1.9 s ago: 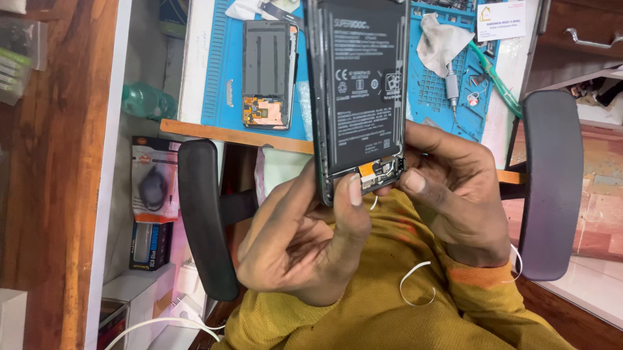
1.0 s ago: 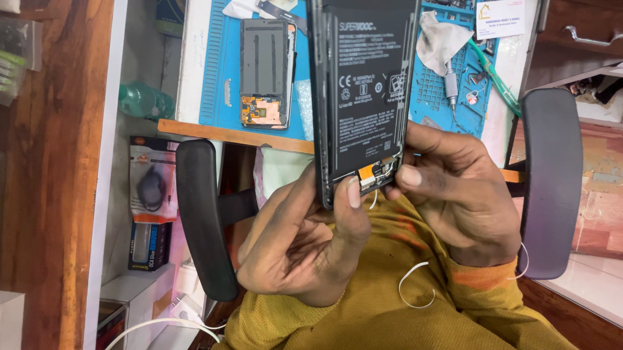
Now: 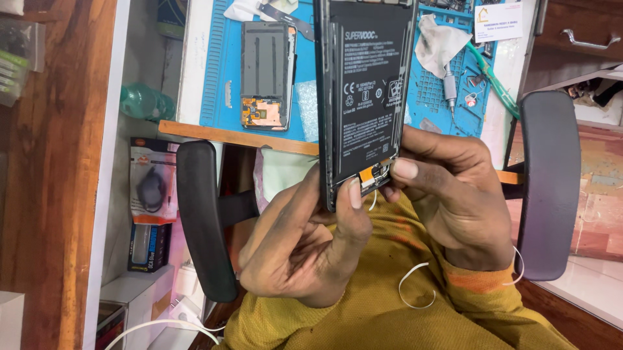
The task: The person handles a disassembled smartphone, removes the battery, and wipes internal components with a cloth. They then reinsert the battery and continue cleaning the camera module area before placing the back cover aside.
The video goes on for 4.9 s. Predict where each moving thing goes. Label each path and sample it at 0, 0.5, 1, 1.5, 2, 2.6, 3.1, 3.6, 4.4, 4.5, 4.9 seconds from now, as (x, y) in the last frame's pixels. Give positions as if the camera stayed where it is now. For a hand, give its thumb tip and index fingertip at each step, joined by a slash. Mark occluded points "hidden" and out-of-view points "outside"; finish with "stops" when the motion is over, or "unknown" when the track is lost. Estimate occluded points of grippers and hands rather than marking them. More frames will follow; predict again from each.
opened smartphone: (366, 70) (363, 70) (349, 67) (362, 69) (345, 63) (364, 72) (346, 63) (348, 67) (318, 75) (315, 75) (315, 81)
left hand: (353, 184)/(320, 158) (345, 177)/(315, 155) (338, 172)/(317, 147) (343, 176)/(313, 151) (328, 167)/(304, 137) (340, 176)/(317, 152) (327, 169)/(312, 141) (336, 163)/(319, 140) (339, 146)/(335, 120) (338, 145)/(337, 120) (341, 151)/(329, 126)
right hand: (402, 163)/(383, 129) (397, 160)/(379, 135) (395, 165)/(388, 120) (398, 164)/(385, 130) (403, 166)/(387, 126) (397, 168)/(394, 137) (436, 168)/(409, 131) (397, 162)/(388, 125) (396, 150)/(388, 117) (395, 151)/(386, 119) (392, 153)/(380, 122)

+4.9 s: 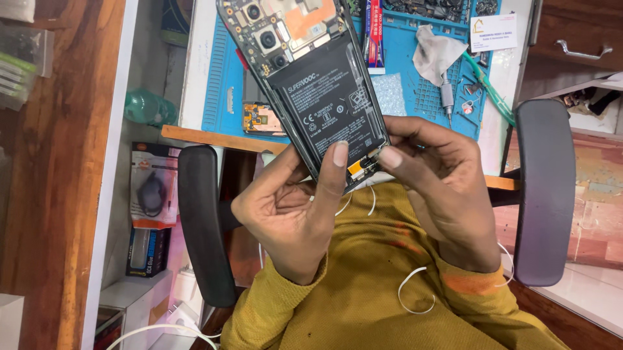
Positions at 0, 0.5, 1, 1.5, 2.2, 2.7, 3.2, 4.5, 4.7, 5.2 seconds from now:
opened smartphone: (313, 86) (314, 86) (303, 88) (304, 89) (375, 104) (398, 115) (402, 113) (368, 167) (390, 164) (387, 140)
left hand: (339, 152)/(327, 128) (341, 152)/(330, 131) (334, 142)/(315, 117) (339, 147)/(317, 126) (363, 175)/(359, 152) (376, 184)/(364, 164) (382, 196)/(372, 169) (352, 148)/(361, 123) (380, 137)/(382, 104) (366, 123)/(372, 74)
right hand: (388, 154)/(377, 125) (380, 154)/(374, 129) (372, 152)/(361, 126) (358, 167)/(361, 121) (459, 96)/(424, 54) (438, 88)/(422, 70) (436, 91)/(419, 75) (391, 194)/(352, 144) (417, 169)/(358, 163) (417, 122)/(362, 121)

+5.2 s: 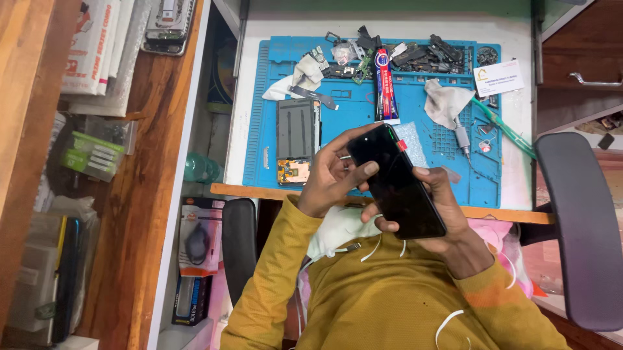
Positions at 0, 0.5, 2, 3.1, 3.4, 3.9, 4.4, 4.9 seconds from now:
opened smartphone: (395, 182) (383, 186) (375, 185) (375, 185) (374, 185) (373, 183) (367, 181) (357, 173)
left hand: (374, 169)/(376, 129) (376, 171)/(359, 116) (372, 171)/(350, 118) (372, 170)/(351, 119) (371, 170)/(351, 119) (368, 166)/(351, 120) (361, 164)/(342, 116) (355, 154)/(330, 109)
right hand: (419, 165)/(373, 167) (406, 165)/(357, 177) (403, 165)/(352, 184) (401, 165)/(351, 187) (401, 165)/(352, 183) (399, 162)/(350, 187) (393, 158)/(341, 173) (382, 188)/(364, 184)

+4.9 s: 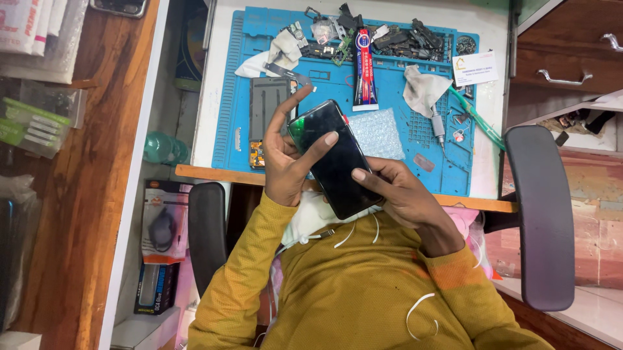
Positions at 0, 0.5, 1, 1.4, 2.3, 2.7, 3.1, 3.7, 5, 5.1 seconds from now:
opened smartphone: (336, 158) (354, 140) (389, 111) (395, 115) (368, 160) (365, 172) (284, 114) (287, 133) (340, 131) (335, 125)
curled white paper strip: (409, 314) (409, 314) (409, 314) (409, 314) (409, 314) (409, 314) (434, 298) hidden hidden hidden
white charging cable: (325, 233) (325, 233) (322, 236) (285, 225) stops
left hand: (336, 139)/(310, 89) (305, 120)/(313, 98) (315, 233)/(313, 218) (294, 225)/(288, 217) (364, 160)/(345, 137) (352, 166)/(332, 151) (263, 94)/(275, 88) (270, 129)/(315, 95) (333, 133)/(334, 115) (328, 130)/(327, 108)
right hand: (361, 175)/(343, 170) (374, 160)/(352, 158) (400, 135)/(377, 130) (400, 147)/(380, 137) (385, 191)/(371, 176) (374, 195)/(364, 177) (425, 291)/(393, 258) (440, 176)/(444, 147) (351, 158)/(343, 143) (356, 142)/(346, 144)

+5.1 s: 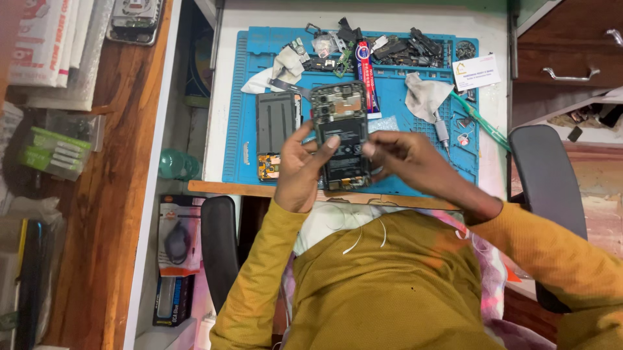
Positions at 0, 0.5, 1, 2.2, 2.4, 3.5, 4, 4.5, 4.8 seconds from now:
opened smartphone: (342, 136) (277, 122) (288, 127) (293, 125) (300, 132) (370, 131) stops
bubble wrap pouch: (382, 126) (377, 144) (380, 151) (375, 131) (368, 124) (390, 116) stops
red and blue glue tube: (367, 78) (367, 78) (360, 78) (316, 94) stops
left hand: (335, 142)/(333, 119) (266, 122)/(259, 101) (281, 124)/(275, 104) (287, 124)/(280, 104) (292, 130)/(286, 112) (351, 141)/(342, 113) (353, 139)/(344, 112) (359, 149)/(345, 114) (362, 153)/(349, 113)
right hand: (363, 152)/(354, 154) (397, 138)/(388, 105) (350, 98)/(382, 32) (378, 141)/(382, 81) (381, 133)/(381, 81) (382, 141)/(378, 126) (381, 142)/(376, 124) (373, 142)/(385, 129) (372, 138)/(391, 131)

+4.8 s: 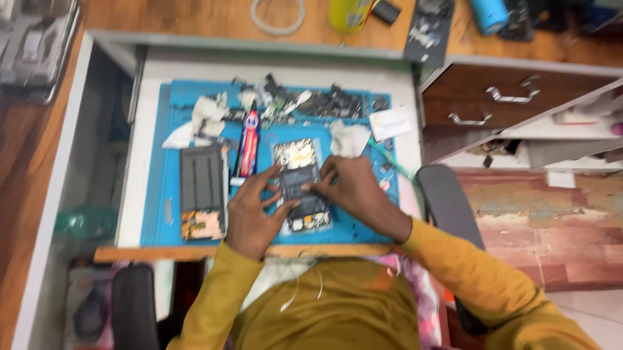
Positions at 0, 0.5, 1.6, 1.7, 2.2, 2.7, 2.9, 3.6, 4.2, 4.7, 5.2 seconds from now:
small white wiping cloth: hidden hidden (431, 2) (394, 66) (309, 232) (298, 218) (297, 225) (297, 226) (301, 228) (312, 162) (289, 159)
left hand: (297, 203)/(279, 166) (297, 198)/(281, 162) (294, 200)/(281, 168) (291, 198)/(279, 172) (296, 220)/(296, 211) (293, 222)/(294, 213) (295, 228)/(297, 218) (276, 220)/(280, 210) (290, 224)/(275, 196) (301, 218)/(292, 198) (300, 214)/(289, 185)
right hand: (306, 187)/(325, 178) outside outside (423, 39)/(414, 44) (317, 215)/(322, 223) (313, 213)/(297, 197) (311, 215)/(287, 194) (315, 220)/(307, 219) (306, 215)/(294, 218) (317, 163)/(307, 153) (315, 167)/(290, 160)

